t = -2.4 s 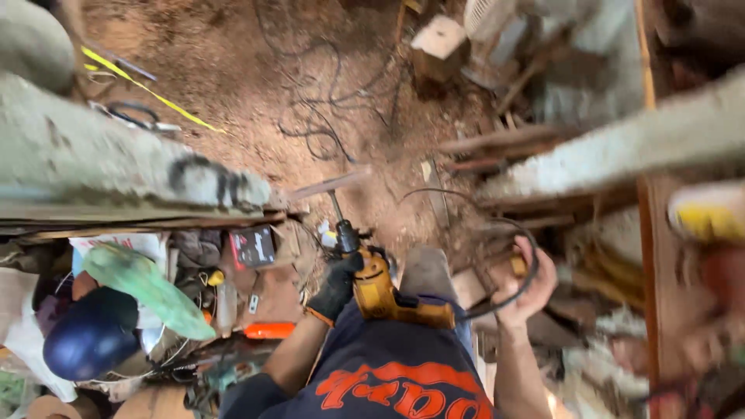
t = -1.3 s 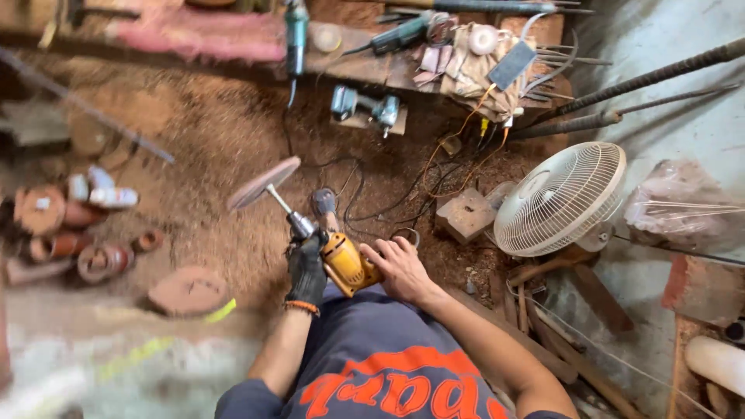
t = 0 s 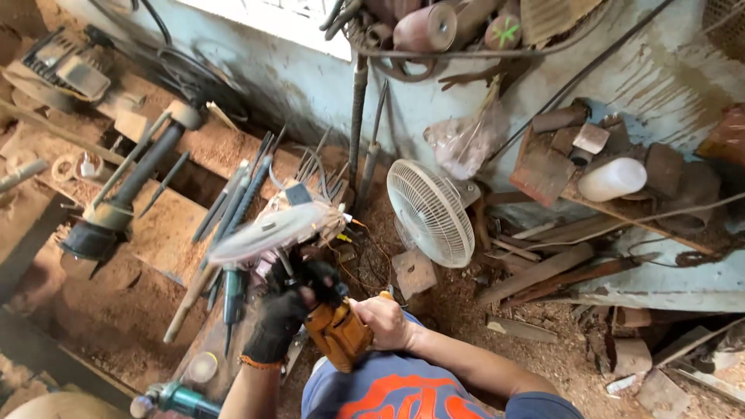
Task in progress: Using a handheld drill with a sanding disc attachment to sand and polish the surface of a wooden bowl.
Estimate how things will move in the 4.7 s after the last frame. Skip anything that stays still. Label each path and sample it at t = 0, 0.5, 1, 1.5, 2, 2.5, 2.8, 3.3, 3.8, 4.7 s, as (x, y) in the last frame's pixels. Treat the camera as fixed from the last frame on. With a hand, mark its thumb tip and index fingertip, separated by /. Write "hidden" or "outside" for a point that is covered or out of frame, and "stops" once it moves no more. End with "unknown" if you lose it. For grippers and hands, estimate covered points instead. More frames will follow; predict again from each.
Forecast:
yellow corded drill: (335, 329) (384, 282) (423, 288) (424, 283) (429, 287) (447, 278) (475, 282) (402, 297) outside outside
small layered sanding disc: hidden hidden hidden hidden hidden hidden outside (294, 166) (123, 382) outside
left hand: (312, 297)/(316, 254) outside unknown
right hand: (350, 336)/(351, 300) (388, 305)/(403, 271) (424, 320)/(444, 288) (424, 315)/(446, 281) (429, 323)/(451, 289) (450, 314)/(466, 281) (465, 334)/(471, 296) (408, 320)/(418, 271) outside/(307, 395) outside

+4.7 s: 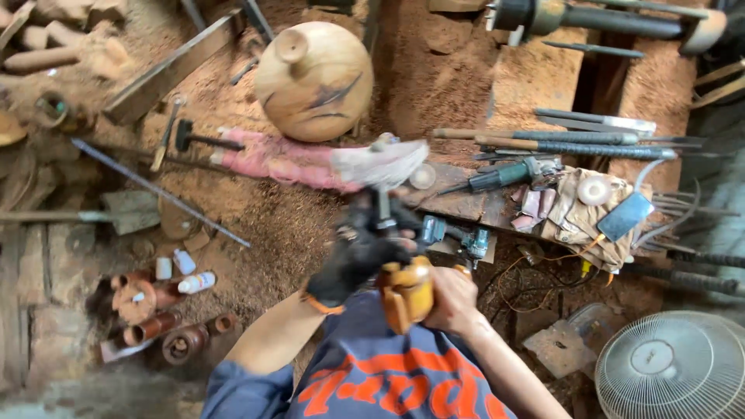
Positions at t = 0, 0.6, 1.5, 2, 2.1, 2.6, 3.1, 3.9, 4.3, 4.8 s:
yellow corded drill: (404, 291) (375, 224) (220, 182) (236, 130) (242, 113) (263, 101) (263, 117) (239, 110) (244, 107) (260, 118)
small layered sanding disc: (380, 163) (340, 110) (246, 80) (251, 43) (250, 24) (279, 27) (296, 43) (280, 42) (282, 42) (284, 66)
left hand: (403, 252)/(404, 199) (375, 170)/(361, 147) (225, 133)/(237, 139) (243, 84)/(250, 91) (251, 70)/(256, 78) (274, 81)/(283, 87) (282, 111)/(289, 113) (264, 99)/(270, 98) (263, 94)/(268, 101) (277, 115)/(280, 121)
right hand: (409, 299)/(421, 274) (388, 246)/(398, 207) (224, 219)/(246, 176) (247, 170)/(259, 125) (254, 150)/(261, 106) (272, 127)/(278, 90) (264, 126)/(274, 93) (239, 126)/(255, 92) (246, 128)/(260, 95) (262, 131)/(268, 105)

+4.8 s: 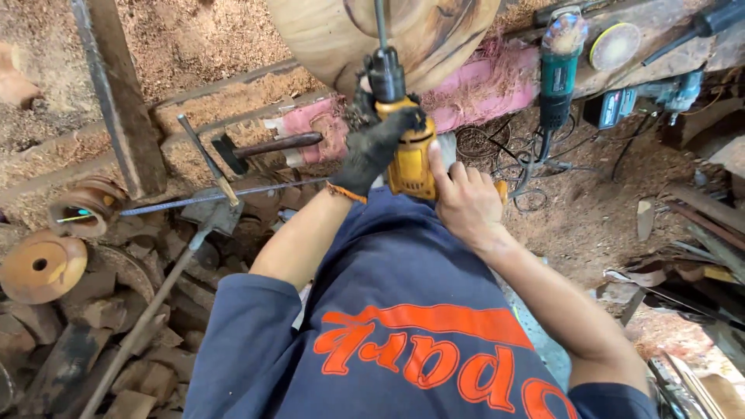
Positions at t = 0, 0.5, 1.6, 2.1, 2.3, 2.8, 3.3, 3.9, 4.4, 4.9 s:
yellow corded drill: (409, 152) (462, 167) (508, 117) (541, 66) (529, 49) (538, 55) (557, 84) (552, 101) (483, 186) (328, 145)
small layered sanding disc: (380, 12) (398, 17) (411, 5) (421, 6) (398, 11) (405, 9) (425, 16) (414, 7) (428, 27) outside
left hand: (416, 118)/(421, 120) (457, 140)/(454, 128) (505, 80)/(514, 84) (532, 30)/(518, 33) (516, 25)/(499, 24) (509, 27)/(498, 20) (535, 50)/(533, 39) (524, 57)/(505, 51) (477, 147)/(487, 138) (357, 111)/(363, 110)
right hand: (444, 187)/(436, 147) (506, 197)/(486, 156) (576, 132)/(535, 107) (615, 58)/(561, 47) (610, 36)/(552, 33) (624, 43)/(558, 41) (646, 88)/(577, 71) (640, 112)/(569, 86) (524, 211)/(514, 161) (340, 191)/(355, 176)

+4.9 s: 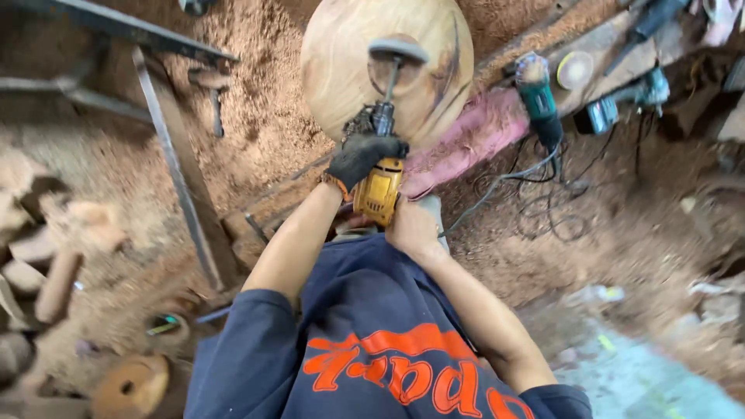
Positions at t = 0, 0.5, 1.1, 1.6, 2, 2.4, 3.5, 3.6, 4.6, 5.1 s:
yellow corded drill: (378, 186) (366, 197) (361, 188) (359, 209) (355, 191) (361, 199) (370, 192) (364, 209) (375, 201) (359, 199)
small layered sanding disc: (398, 52) (396, 69) (401, 58) (391, 80) (393, 60) (392, 72) (398, 59) (389, 84) (404, 73) (390, 71)
left hand: (397, 150)/(399, 152) (391, 159)/(388, 146) (390, 158)/(379, 155) (389, 173)/(376, 161) (382, 156)/(379, 154) (389, 166)/(378, 149) (395, 158)/(388, 149) (390, 170)/(380, 154) (398, 170)/(387, 151) (386, 165)/(377, 155)
right hand: (394, 224)/(403, 210) (376, 234)/(386, 227) (367, 236)/(375, 223) (367, 251)/(377, 241) (364, 231)/(375, 220) (364, 236)/(382, 225) (383, 231)/(393, 218) (379, 245)/(389, 229) (386, 237)/(397, 223) (367, 236)/(380, 230)

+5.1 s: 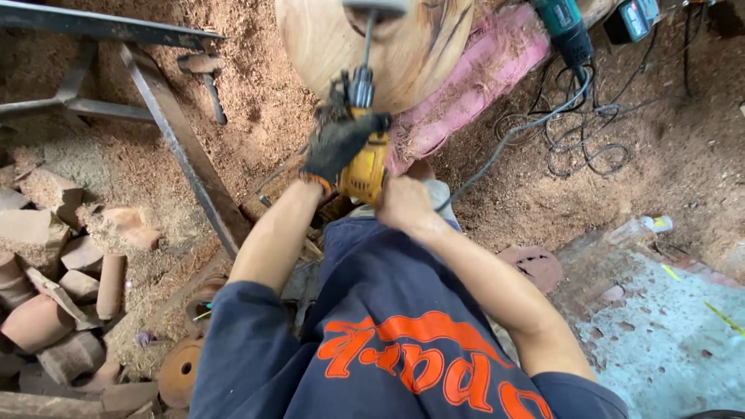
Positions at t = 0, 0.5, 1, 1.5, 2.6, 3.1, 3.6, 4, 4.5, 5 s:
yellow corded drill: (364, 163) (450, 153) (558, 15) (552, 17) outside outside outside outside outside outside
small layered sanding disc: (375, 6) (323, 66) outside (391, 5) outside outside outside outside outside outside
left hand: (387, 119)/(376, 110) (427, 123)/(424, 119) (504, 13)/(506, 4) (494, 13)/(485, 8) outside outside outside outside outside outside
right hand: (381, 201)/(393, 193) (502, 154)/(486, 128) outside outside outside outside outside outside outside outside

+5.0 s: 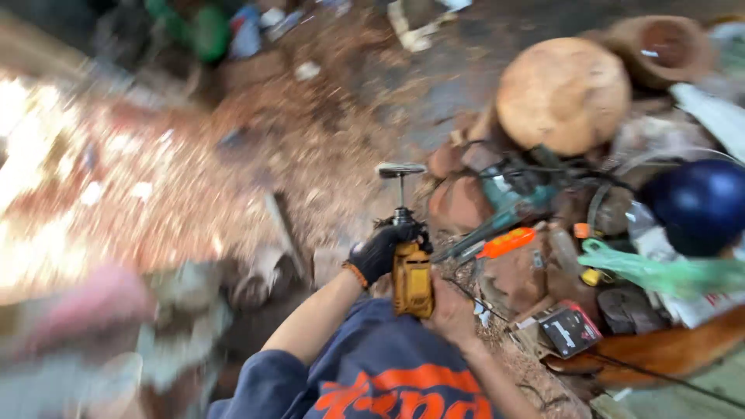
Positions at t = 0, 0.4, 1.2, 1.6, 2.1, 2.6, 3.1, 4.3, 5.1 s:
yellow corded drill: (411, 277) (457, 152) (552, 51) (554, 40) (549, 41) (555, 47) (549, 48) outside outside
small layered sanding disc: (400, 170) (517, 69) (629, 49) (627, 54) (622, 62) (628, 63) (625, 60) (618, 75) (618, 62)
left hand: (412, 229)/(421, 228) (490, 126)/(483, 134) (593, 47)/(582, 52) (589, 42)/(577, 48) (581, 51)/(577, 56) (581, 55)/(578, 60) (571, 57)/(566, 66) (588, 20)/(583, 26) (598, 11)/(589, 17)
right hand: (418, 305)/(436, 265) (447, 174)/(484, 153) (515, 72)/(557, 74) (514, 59)/(550, 65) (516, 55)/(551, 65) (520, 61)/(556, 68) (523, 59)/(562, 64) outside/(585, 9) outside

